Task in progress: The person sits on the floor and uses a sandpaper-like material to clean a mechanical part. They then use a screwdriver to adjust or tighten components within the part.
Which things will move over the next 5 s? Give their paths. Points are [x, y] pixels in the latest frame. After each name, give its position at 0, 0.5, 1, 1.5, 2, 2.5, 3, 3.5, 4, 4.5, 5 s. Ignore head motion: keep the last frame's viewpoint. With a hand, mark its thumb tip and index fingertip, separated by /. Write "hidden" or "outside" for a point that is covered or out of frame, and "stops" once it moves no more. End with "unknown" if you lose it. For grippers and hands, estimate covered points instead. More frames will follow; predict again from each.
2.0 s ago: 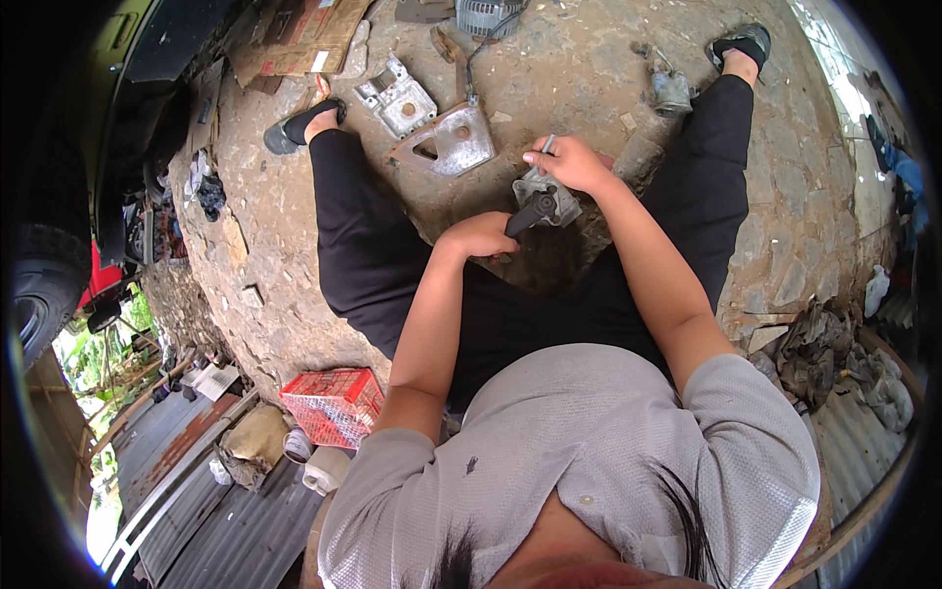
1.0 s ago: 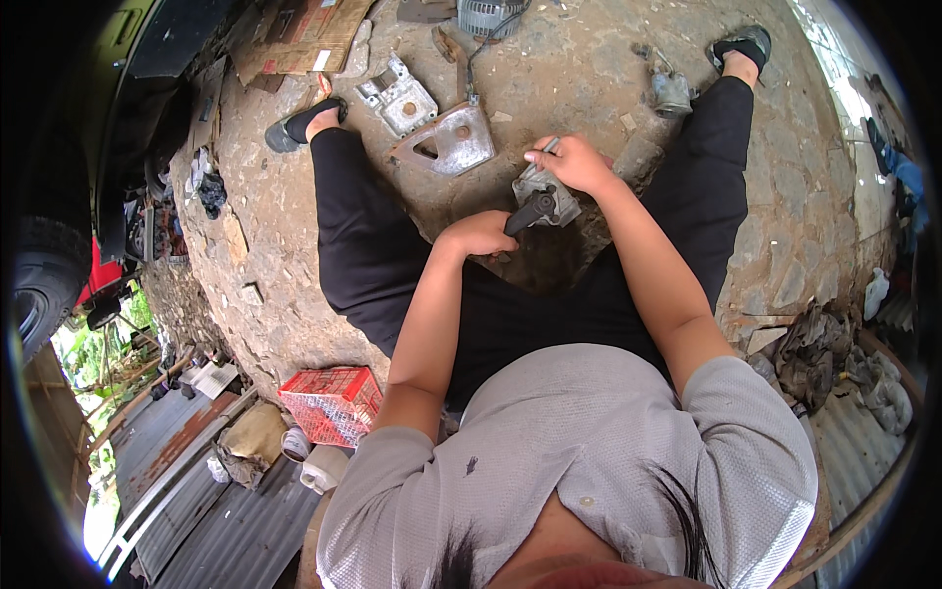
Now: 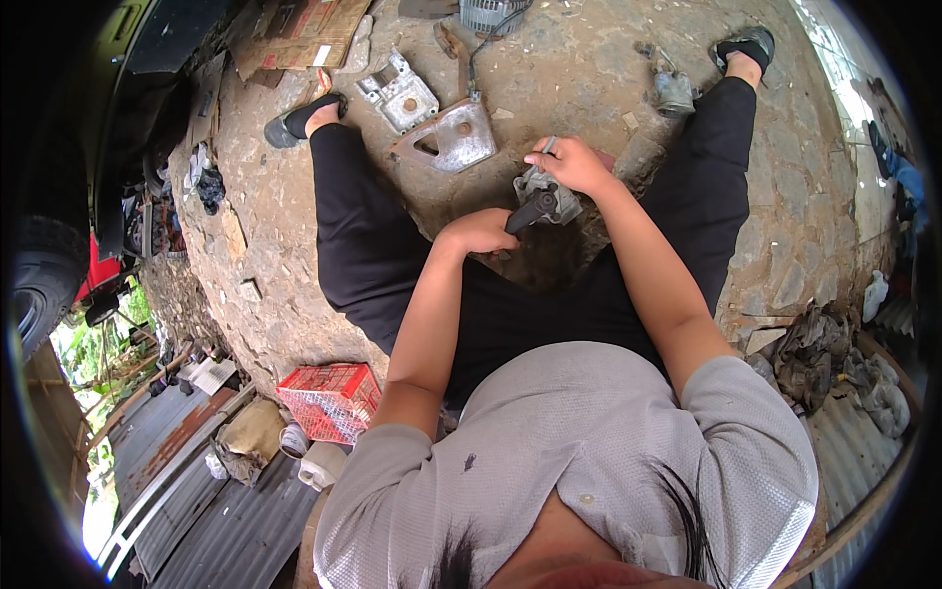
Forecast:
left hand: [518, 245]/[513, 241] [519, 245]/[514, 241] [518, 246]/[518, 240] [393, 150]/[403, 129] [154, 276]/[153, 247] [176, 307]/[176, 281] [176, 305]/[175, 276] [181, 277]/[184, 242] [193, 229]/[206, 174] [514, 226]/[495, 206] [514, 247]/[507, 240]
right hand: [527, 160]/[534, 157] [532, 149]/[538, 149] [533, 155]/[541, 157] [545, 147]/[554, 153] [547, 145]/[554, 150] [549, 144]/[555, 147] [548, 144]/[555, 148] [547, 145]/[556, 150] [545, 146]/[552, 151] [541, 154]/[548, 156] [539, 155]/[545, 157]

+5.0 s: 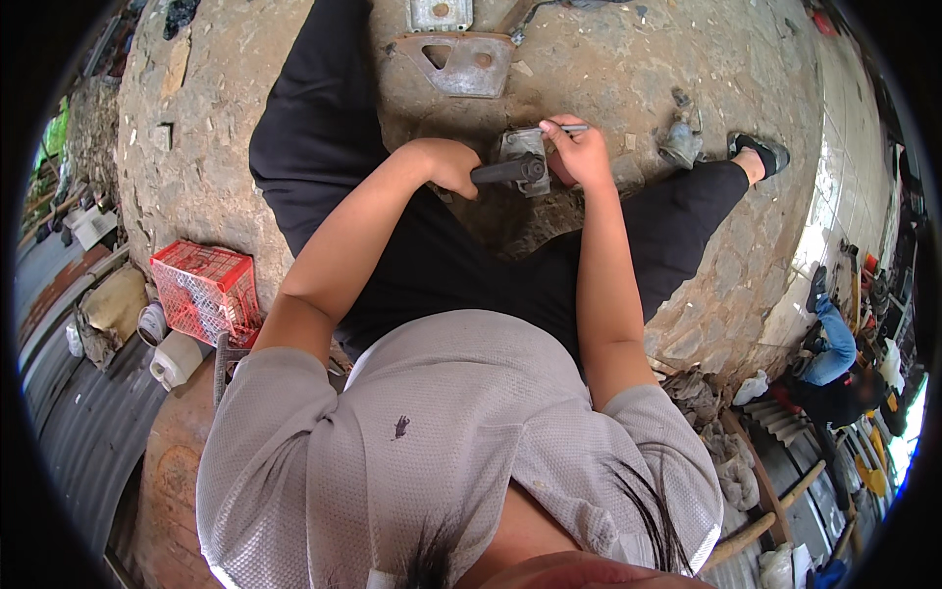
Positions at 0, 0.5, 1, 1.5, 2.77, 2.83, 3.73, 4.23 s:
metal gearbox housing with dark lever arm: [524, 163] [525, 161] [525, 164] [525, 163] [538, 155] [542, 152] [520, 151] [521, 153]
thin metal screwdriver: [559, 130] [563, 128] [607, 148] [587, 148] [600, 136] [603, 137] [567, 115] [584, 96]
reddish sandpaper piece with grey back: [559, 169] [559, 169] [559, 169] [559, 169] [581, 164] [583, 163] [568, 158] [568, 158]
left hand: [471, 196]/[463, 185] [468, 190]/[459, 188] [465, 192]/[460, 191] [464, 187]/[454, 187] [485, 160]/[487, 153] [486, 156]/[488, 150] [460, 143]/[458, 134] [465, 139]/[462, 132]
right hand: [542, 123]/[544, 127] [551, 122]/[555, 128] [602, 133]/[606, 147] [588, 139]/[596, 145] [600, 130]/[601, 130] [599, 130]/[599, 130] [581, 127]/[576, 128] [604, 117]/[604, 114]

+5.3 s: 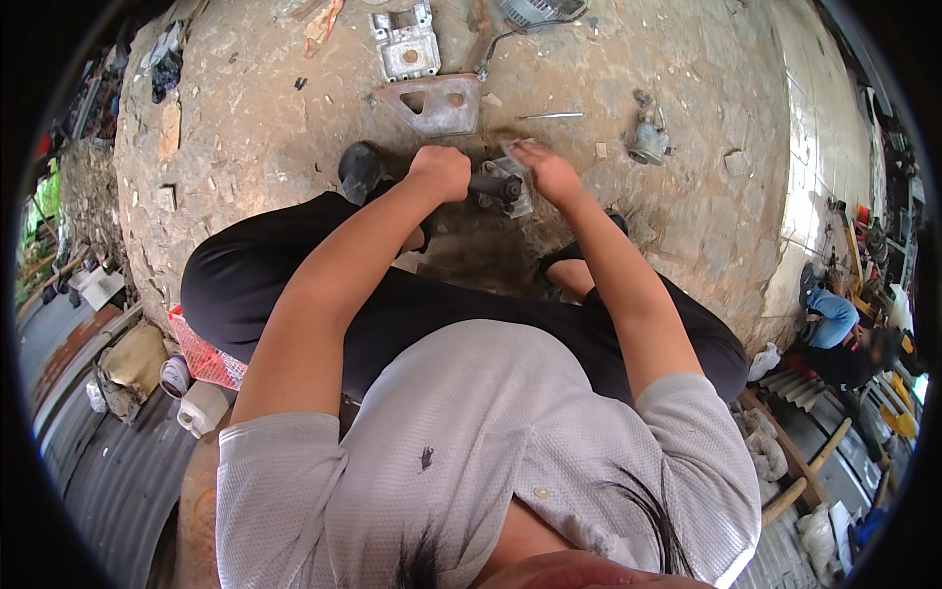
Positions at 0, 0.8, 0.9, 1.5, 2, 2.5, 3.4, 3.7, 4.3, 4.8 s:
reddish sandpaper piece with grey back: [517, 153] [511, 156] [539, 151] [513, 152] [517, 148] [527, 146] [538, 167] [532, 150] [513, 149] [518, 148]

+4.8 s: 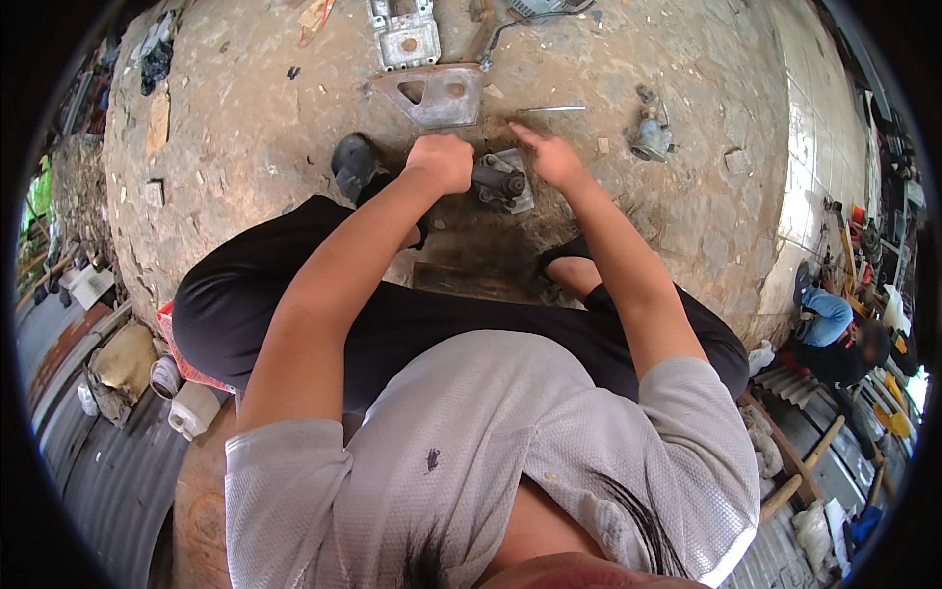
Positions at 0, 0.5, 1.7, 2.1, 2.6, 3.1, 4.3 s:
reddish sandpaper piece with grey back: [521, 141] [520, 139] [533, 146] [526, 155] [523, 153] [515, 149] [536, 181]
right hand: [543, 156]/[519, 136] [538, 154]/[520, 131] [535, 158]/[519, 140] [539, 170]/[523, 149] [541, 169]/[526, 148] [538, 161]/[523, 137] [542, 178]/[526, 162]

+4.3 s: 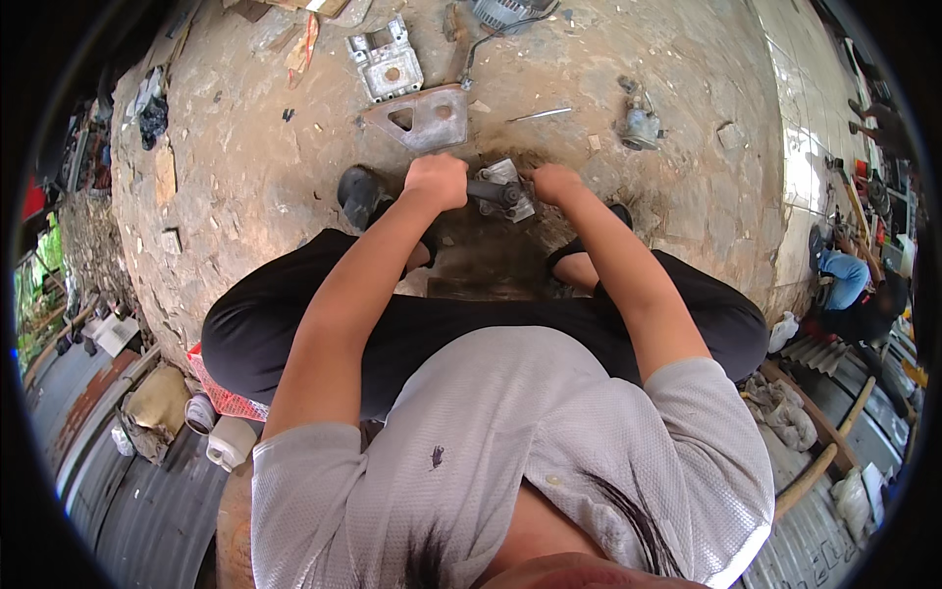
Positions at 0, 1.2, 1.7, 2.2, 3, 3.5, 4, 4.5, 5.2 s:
metal gearbox housing with dark lever arm: [502, 191] [514, 196] [517, 134] [494, 155] [489, 146] stops
thin metal screwdriver: [542, 113] [542, 113] [542, 113] [542, 113] [542, 113] [542, 113] [542, 113] [534, 116] [527, 127]
reddish sandpaper piece with grey back: [531, 187] [554, 188] stops
left hand: [452, 190]/[457, 180] [491, 242]/[478, 230] [483, 191]/[471, 180] [427, 217]/[418, 210] [383, 148]/[383, 144] [480, 123]/[483, 87] [493, 123]/[484, 92] [406, 137]/[404, 114] [403, 117]/[404, 99]
right hand: [537, 183]/[520, 170] [506, 235]/[498, 213] [488, 187]/[493, 170] [512, 196]/[515, 187] [501, 169]/[501, 165] [497, 170]/[502, 170] [547, 159]/[555, 160] [556, 117]/[552, 108] [542, 127]/[539, 121]

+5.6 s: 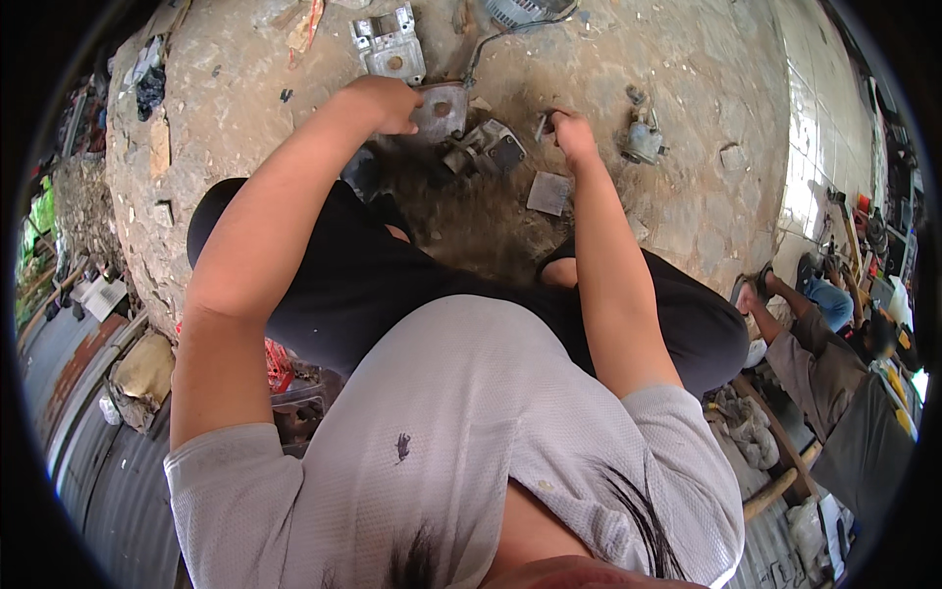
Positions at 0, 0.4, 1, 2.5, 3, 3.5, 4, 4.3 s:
thin metal screwdriver: [543, 127] [557, 149] [553, 155] [559, 149] [551, 157] [534, 164] stops
left hand: [412, 130]/[413, 106] [444, 152]/[440, 129] [393, 152]/[395, 125] [447, 159]/[439, 152] [442, 189]/[439, 190] [441, 201]/[437, 201] [436, 199]/[433, 202] [422, 192]/[420, 196]
right hand: [547, 117]/[542, 108] [555, 139]/[554, 146] [538, 148]/[542, 148] [540, 139]/[541, 140] [527, 151]/[529, 155] [516, 156]/[524, 157] [516, 158]/[520, 158] [510, 157]/[513, 155]

